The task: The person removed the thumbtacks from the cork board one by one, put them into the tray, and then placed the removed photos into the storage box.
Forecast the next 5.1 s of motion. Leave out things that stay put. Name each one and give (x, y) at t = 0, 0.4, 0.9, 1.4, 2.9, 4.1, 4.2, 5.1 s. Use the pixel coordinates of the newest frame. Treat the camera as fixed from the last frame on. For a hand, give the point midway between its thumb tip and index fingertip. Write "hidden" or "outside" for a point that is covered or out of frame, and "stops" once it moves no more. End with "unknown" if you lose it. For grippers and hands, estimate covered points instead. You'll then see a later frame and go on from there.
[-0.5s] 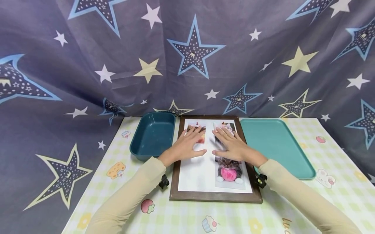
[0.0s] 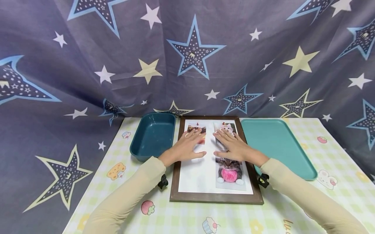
right hand: (209, 142) (209, 142) (208, 141) (205, 126) (198, 111) (195, 122) stops

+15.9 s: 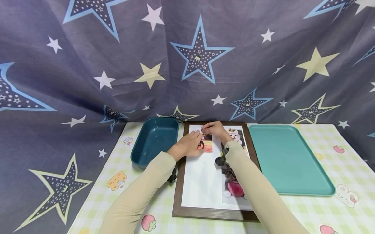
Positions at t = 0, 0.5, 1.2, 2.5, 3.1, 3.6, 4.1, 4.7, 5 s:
red thumbtack: (202, 129) (202, 129) (202, 129) (203, 129) (203, 129) (203, 128) (203, 127) (205, 123) (211, 120)
right hand: (198, 130) (197, 130) (198, 129) (198, 129) (198, 128) (198, 128) (198, 126) (200, 122) (205, 119)

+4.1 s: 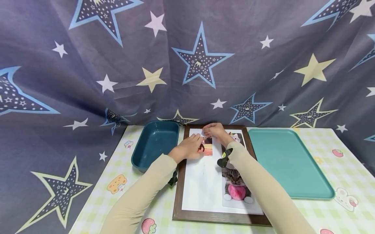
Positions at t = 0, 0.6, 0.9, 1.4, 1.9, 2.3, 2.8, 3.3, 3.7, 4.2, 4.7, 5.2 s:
red thumbtack: (203, 130) (205, 126) (211, 123) (230, 120) (251, 121) (263, 125) (273, 130) (273, 132) (271, 133) (270, 135) stops
right hand: (199, 129) (200, 125) (205, 122) (225, 119) (245, 119) (257, 123) (266, 128) (266, 132) (264, 134) (264, 136) stops

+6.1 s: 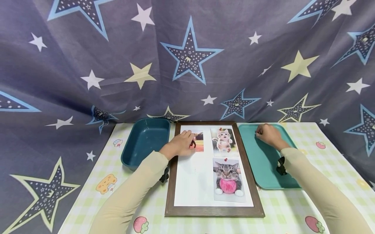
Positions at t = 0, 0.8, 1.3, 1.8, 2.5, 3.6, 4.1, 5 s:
right hand: (251, 134) (243, 124) (228, 114) (217, 114) (205, 122) (200, 125) stops

